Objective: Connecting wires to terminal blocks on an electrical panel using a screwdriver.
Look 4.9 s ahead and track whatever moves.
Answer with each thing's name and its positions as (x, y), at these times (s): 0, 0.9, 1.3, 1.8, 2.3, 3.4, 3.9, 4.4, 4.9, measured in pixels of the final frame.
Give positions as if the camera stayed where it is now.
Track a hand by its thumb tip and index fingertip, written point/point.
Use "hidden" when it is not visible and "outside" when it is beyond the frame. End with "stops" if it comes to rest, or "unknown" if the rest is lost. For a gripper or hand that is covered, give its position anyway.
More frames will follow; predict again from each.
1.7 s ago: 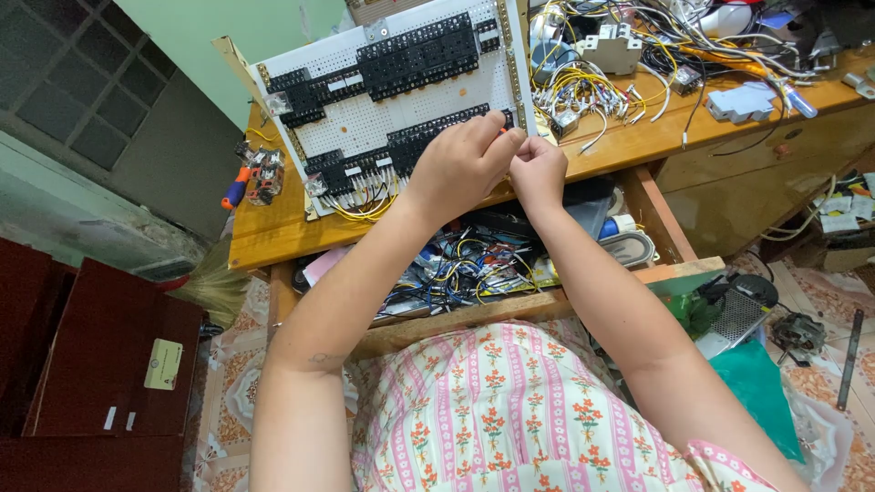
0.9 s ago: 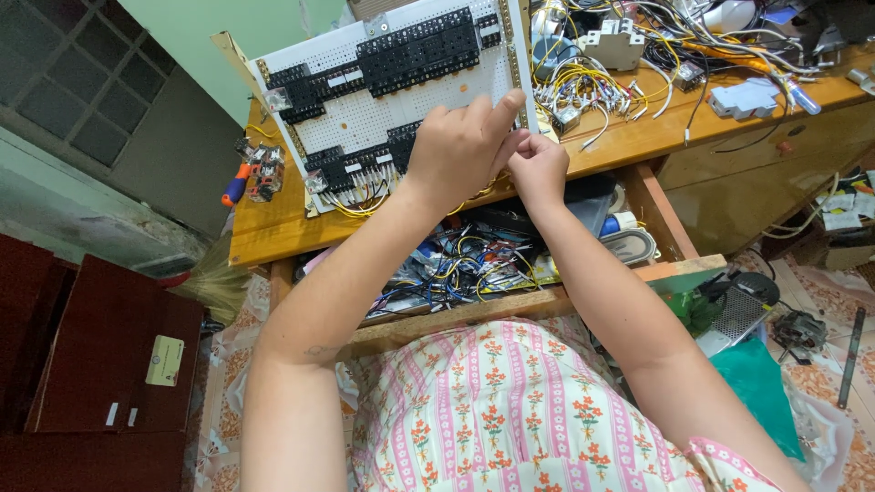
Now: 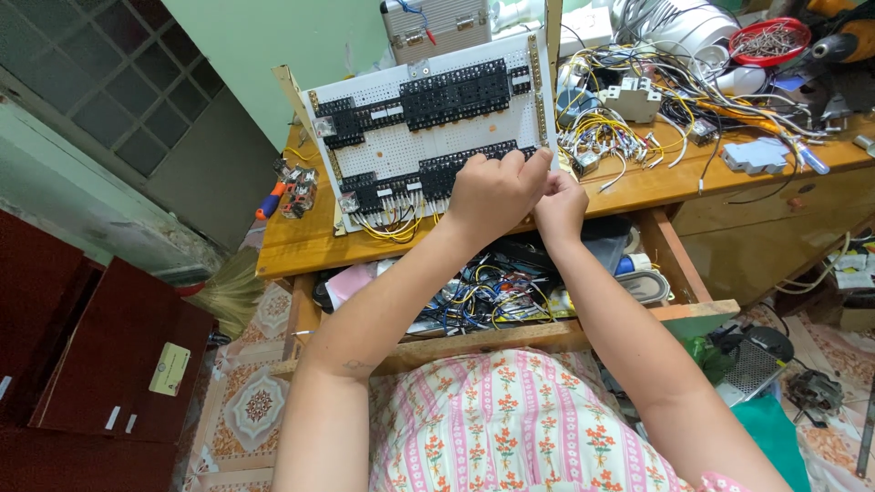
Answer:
orange and blue screwdriver: hidden hidden (533, 164) (534, 181) (534, 199) (525, 199) (530, 193) (525, 204) (523, 193)
left hand: (538, 172)/(541, 157) (537, 169)/(541, 139) (538, 168)/(533, 146) (550, 171)/(550, 143) (542, 215)/(563, 195) (526, 218)/(546, 210) (538, 205)/(555, 196) (531, 213)/(550, 203) (528, 217)/(544, 205)
right hand: (533, 186)/(534, 190) (533, 174)/(537, 185) (528, 179)/(535, 186) (530, 177)/(533, 188) (535, 183)/(538, 190) (526, 182)/(529, 173) stops

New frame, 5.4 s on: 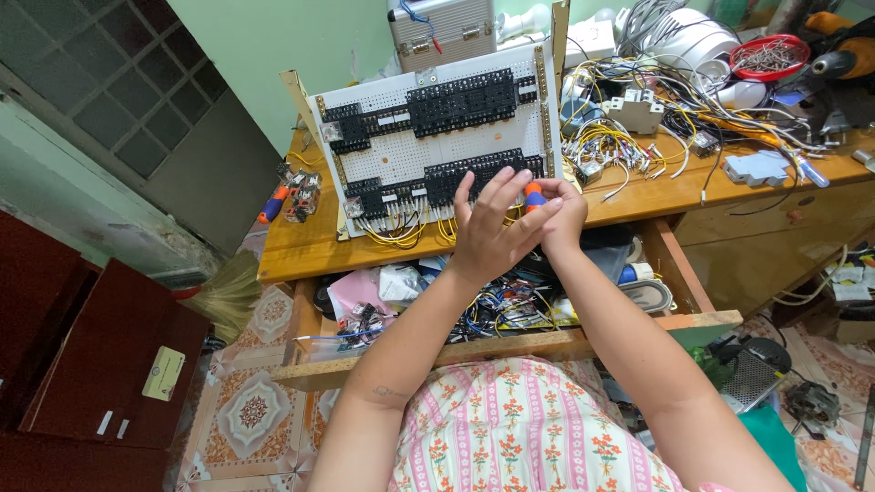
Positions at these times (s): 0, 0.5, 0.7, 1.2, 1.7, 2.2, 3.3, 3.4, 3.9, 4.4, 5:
left hand: (548, 224)/(558, 200) (555, 215)/(573, 196) (546, 207)/(568, 188) (535, 210)/(556, 190) (538, 221)/(561, 198) (545, 222)/(564, 199) (547, 216)/(570, 198) stops

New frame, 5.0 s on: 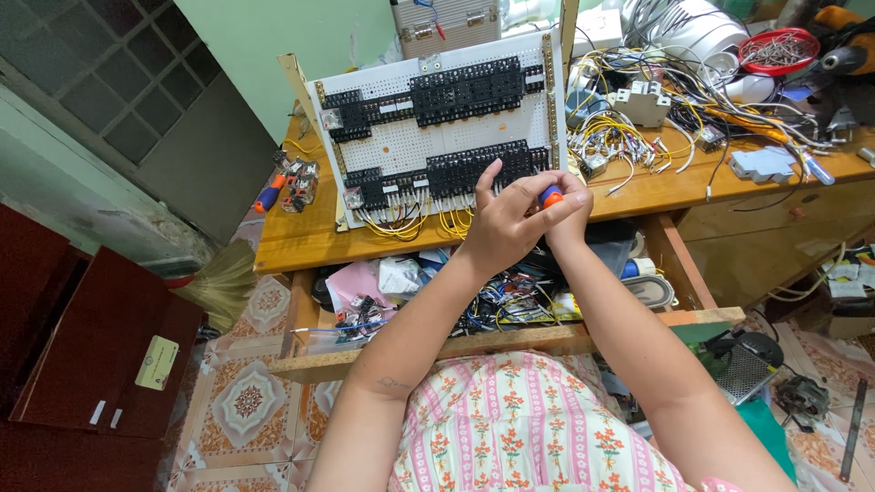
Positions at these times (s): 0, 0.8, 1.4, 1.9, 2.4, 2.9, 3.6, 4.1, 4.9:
orange and blue screwdriver: (551, 197) (545, 194) (547, 198) (486, 180) (486, 183) (481, 187) (493, 191) stops
left hand: (555, 206)/(576, 201) (554, 206)/(569, 196) (556, 202)/(571, 202) (498, 188)/(496, 168) (497, 194)/(500, 178) (499, 195)/(504, 181) (505, 201)/(515, 192) stops
right hand: (545, 177)/(539, 177) (541, 186)/(541, 175) (542, 185)/(546, 176) (527, 189)/(543, 185) (529, 191)/(537, 184) (507, 210)/(509, 196) (507, 202)/(511, 201) (513, 195)/(514, 195) (512, 193)/(516, 188)

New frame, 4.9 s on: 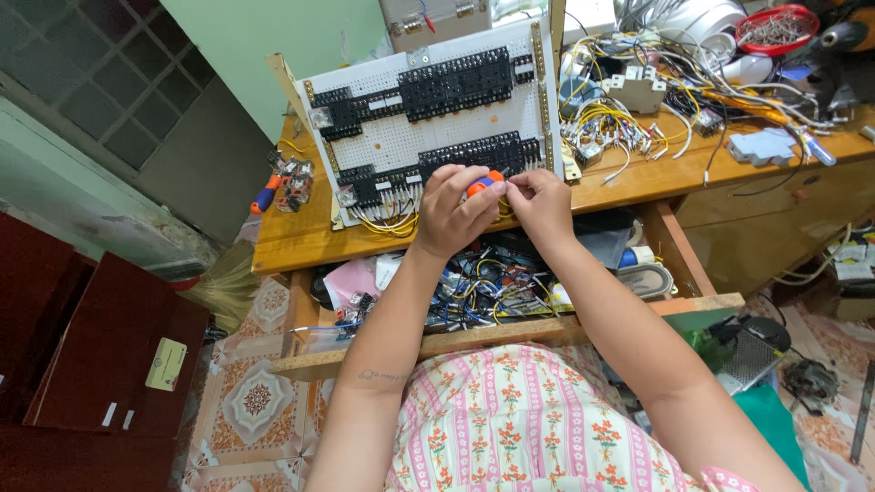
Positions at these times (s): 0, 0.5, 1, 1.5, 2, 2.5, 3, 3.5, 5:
orange and blue screwdriver: (485, 183) (486, 181) (492, 186) (514, 191) (504, 195) (510, 193) (516, 175) (515, 177) (449, 189)
left hand: (495, 194)/(504, 185) (500, 190)/(507, 180) (506, 195)/(514, 189) (522, 207)/(542, 192) (520, 207)/(527, 199) (521, 209)/(534, 196) (534, 198)/(540, 155) (539, 190)/(536, 162) (438, 186)/(436, 192)
right hand: (505, 185)/(509, 180) (509, 184)/(515, 181) (511, 184)/(516, 183) (528, 183)/(529, 177) (508, 186)/(513, 182) (510, 188)/(513, 183) (513, 190)/(522, 187) (519, 190)/(525, 199) (508, 185)/(515, 188)

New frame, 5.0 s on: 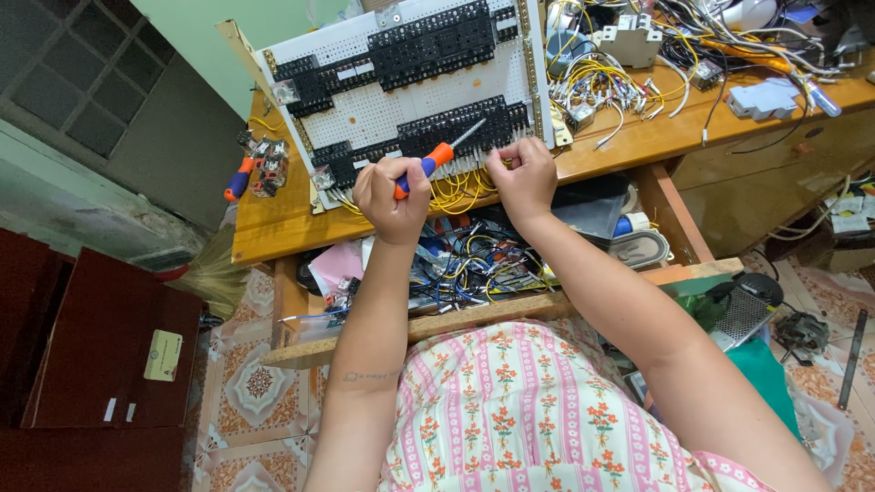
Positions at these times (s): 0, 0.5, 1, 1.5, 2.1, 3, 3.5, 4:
orange and blue screwdriver: (429, 164) (431, 166) (454, 175) (452, 178) (453, 166) (492, 163) (499, 170) (491, 167)
left hand: (416, 162)/(416, 168) (418, 166)/(416, 169) (460, 172)/(449, 178) (473, 172)/(459, 157) (456, 181)/(441, 149) (511, 180)/(522, 155) (512, 191)/(531, 167) (509, 188)/(517, 164)

